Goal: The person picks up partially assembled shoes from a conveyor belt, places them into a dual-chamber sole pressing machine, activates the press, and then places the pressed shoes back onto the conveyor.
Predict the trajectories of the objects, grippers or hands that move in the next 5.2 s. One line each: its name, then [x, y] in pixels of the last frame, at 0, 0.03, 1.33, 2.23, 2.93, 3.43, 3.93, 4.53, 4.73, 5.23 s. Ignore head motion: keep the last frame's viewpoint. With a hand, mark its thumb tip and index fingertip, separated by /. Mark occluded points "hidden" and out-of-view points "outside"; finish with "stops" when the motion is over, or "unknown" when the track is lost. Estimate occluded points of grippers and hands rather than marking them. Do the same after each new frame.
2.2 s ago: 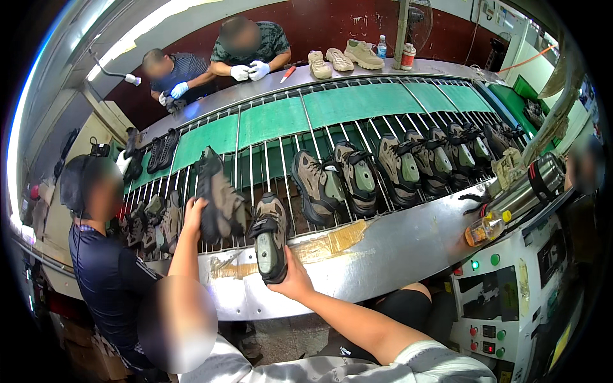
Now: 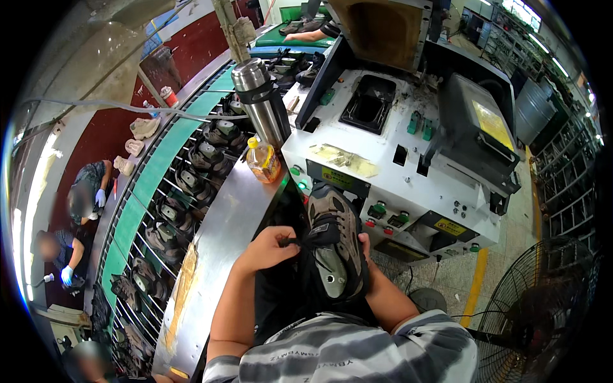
brown and black hiking shoe: [333, 244] [335, 245] [385, 96] [372, 92] hidden hidden hidden hidden hidden hidden
brown and black hiking shoe: hidden hidden hidden [473, 131] [483, 124] [479, 162] [176, 285] [164, 319] [152, 308] [145, 294]
left hand: [297, 248]/[293, 248] [299, 245]/[294, 245] [303, 219]/[306, 221] [300, 202]/[294, 188] [221, 267]/[222, 261] [253, 271]/[253, 264] [178, 319]/[172, 305] [184, 325]/[173, 334] [167, 313]/[159, 323] [154, 295]/[148, 306]
right hand: [359, 234]/[327, 224] [359, 234]/[327, 224] [389, 79]/[400, 74] [432, 132]/[439, 119] [474, 132]/[493, 132] [468, 177]/[478, 176] [213, 294]/[203, 279] [223, 256]/[223, 254] [223, 246]/[226, 245] [221, 250]/[223, 249]

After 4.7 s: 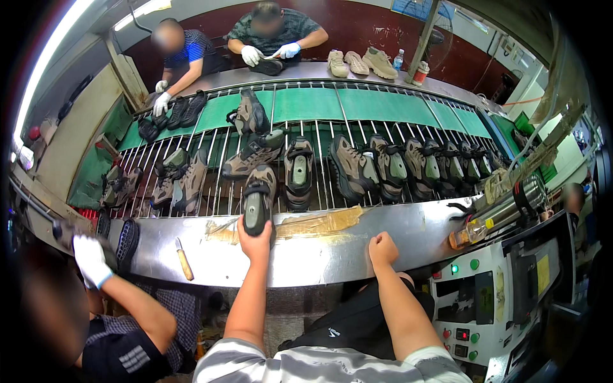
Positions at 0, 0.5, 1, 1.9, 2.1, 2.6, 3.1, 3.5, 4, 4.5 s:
brown and black hiking shoe: [258, 200] [262, 179] [265, 174] [271, 178] stops
brown and black hiking shoe: [249, 113] [249, 113] [249, 113] [249, 113] [249, 113] [251, 109] [248, 106] [219, 114] [227, 176] [226, 190]
left hand: [269, 223]/[243, 216] [272, 192]/[250, 190] [274, 190]/[253, 184] [226, 151]/[236, 150] [225, 124]/[232, 129] [241, 116]/[246, 120] [234, 112]/[239, 113] [204, 134]/[207, 133] [219, 198]/[209, 194] [202, 218]/[202, 213]
right hand: [377, 239]/[380, 240] [374, 240]/[376, 241] [336, 240]/[338, 241] [298, 234]/[302, 234] [283, 223]/[288, 223] [280, 224]/[284, 223] [279, 227]/[281, 224] [273, 222]/[277, 219] [273, 222]/[278, 221] [272, 226]/[274, 223]

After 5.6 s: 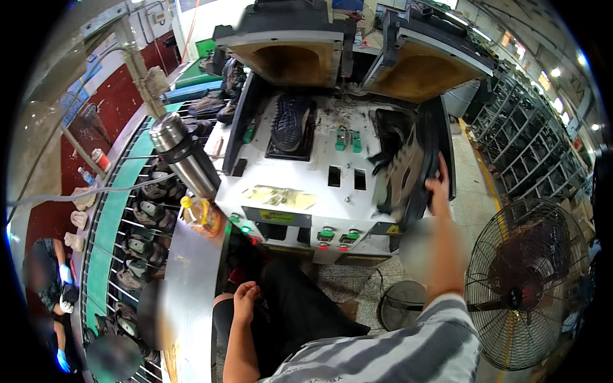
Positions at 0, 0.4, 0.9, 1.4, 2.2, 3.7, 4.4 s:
brown and black hiking shoe: [290, 122] [290, 122] [290, 122] [290, 122] [305, 118] [150, 371] [134, 352]
brown and black hiking shoe: [412, 168] [407, 121] [402, 134] stops
left hand: [256, 287]/[257, 283] [270, 278]/[270, 274] [308, 262]/[307, 260] [329, 245]/[327, 246] [198, 295]/[203, 300] [162, 375]/outside [121, 287]/[108, 284]
right hand: [425, 182]/[436, 156] [415, 116]/[426, 105] [421, 165]/[427, 159] [417, 253]/[417, 258] [289, 114]/[314, 102] [195, 310]/[194, 307] [192, 312]/[194, 309]

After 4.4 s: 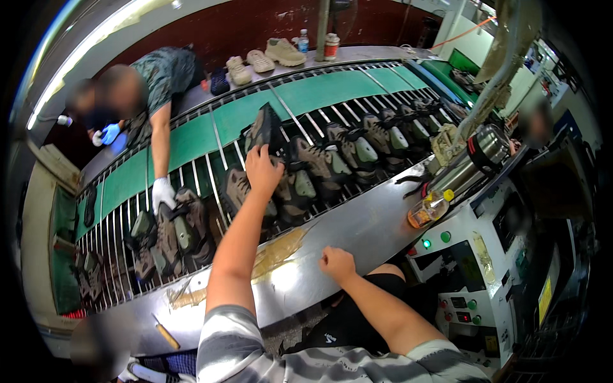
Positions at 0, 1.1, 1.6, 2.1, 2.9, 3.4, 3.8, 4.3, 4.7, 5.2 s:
brown and black hiking shoe: [561, 307] [561, 307] [561, 307] [561, 307] [561, 307] [561, 307] [534, 306] [546, 306] [519, 342] [378, 302]
brown and black hiking shoe: [265, 134] [260, 180] [446, 275] [527, 222] [518, 219] [518, 219] hidden hidden hidden hidden
left hand: [276, 165]/[265, 147] [225, 212]/[238, 197] [421, 295]/[432, 294] [438, 275]/[438, 274] [428, 261]/[420, 241] [418, 248]/[419, 244] [294, 270]/[293, 269] [297, 274]/[293, 274] [351, 285]/[351, 281] [332, 325]/[336, 297]
right hand: [323, 258]/[327, 257] [319, 255]/[321, 252] [445, 298]/[445, 280] [534, 216]/[544, 218] [488, 312]/[493, 308] [513, 334]/[521, 333] [535, 288]/[541, 290] [536, 307]/[544, 318] [499, 336]/[500, 335] [379, 310]/[372, 291]

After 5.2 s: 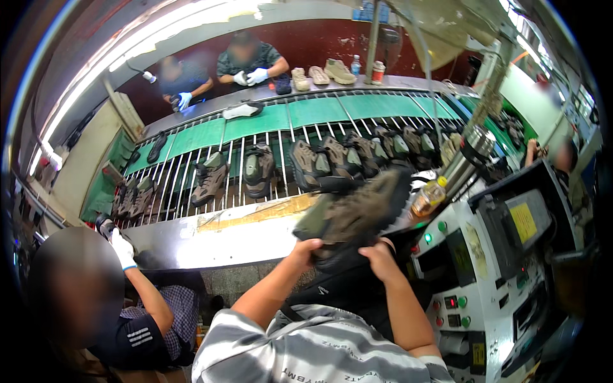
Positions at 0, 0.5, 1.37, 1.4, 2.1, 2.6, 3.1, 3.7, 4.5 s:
brown and black hiking shoe: [354, 216] [233, 217] [254, 172] stops
left hand: [319, 243]/[329, 232] [248, 248]/[227, 240] [251, 215]/[242, 203] [256, 232]/[249, 224] [244, 320]/[247, 322] [253, 310]/[255, 311] [262, 311]/[255, 316] [314, 258]/[313, 265] [354, 286]/[352, 285]
right hand: [363, 255]/[361, 239] [314, 248]/[307, 241] [368, 373]/[367, 372] [367, 373]/[366, 372] [359, 377]/[356, 377] [354, 377]/[351, 376] outside [412, 335]/[407, 337] [411, 310]/[410, 320]

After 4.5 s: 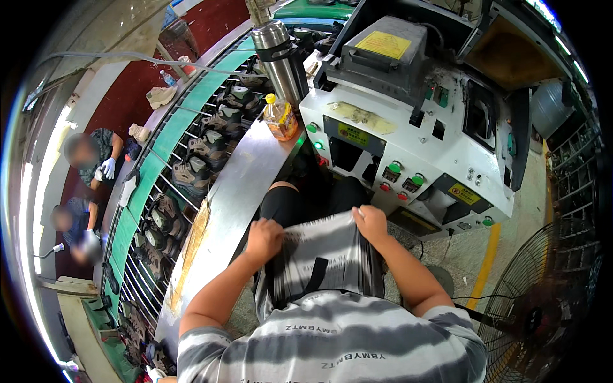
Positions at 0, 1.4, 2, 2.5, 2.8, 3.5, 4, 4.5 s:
brown and black hiking shoe: hidden [405, 69] [407, 68] [334, 147] [230, 209] [199, 276] [198, 277] [173, 281]
left hand: [284, 240]/[281, 241] [330, 164]/[331, 164] [330, 277]/[338, 274] [306, 246]/[289, 211] [196, 259]/[188, 235] [200, 295]/[184, 292] [191, 286]/[178, 288] [162, 295]/[154, 297]
right hand: [352, 215]/[362, 222] [386, 54]/[408, 53] [394, 77]/[420, 76] [348, 151]/[326, 140] [238, 222]/[237, 211] [230, 230]/[230, 229] [229, 233]/[229, 232] [228, 235]/[229, 234]

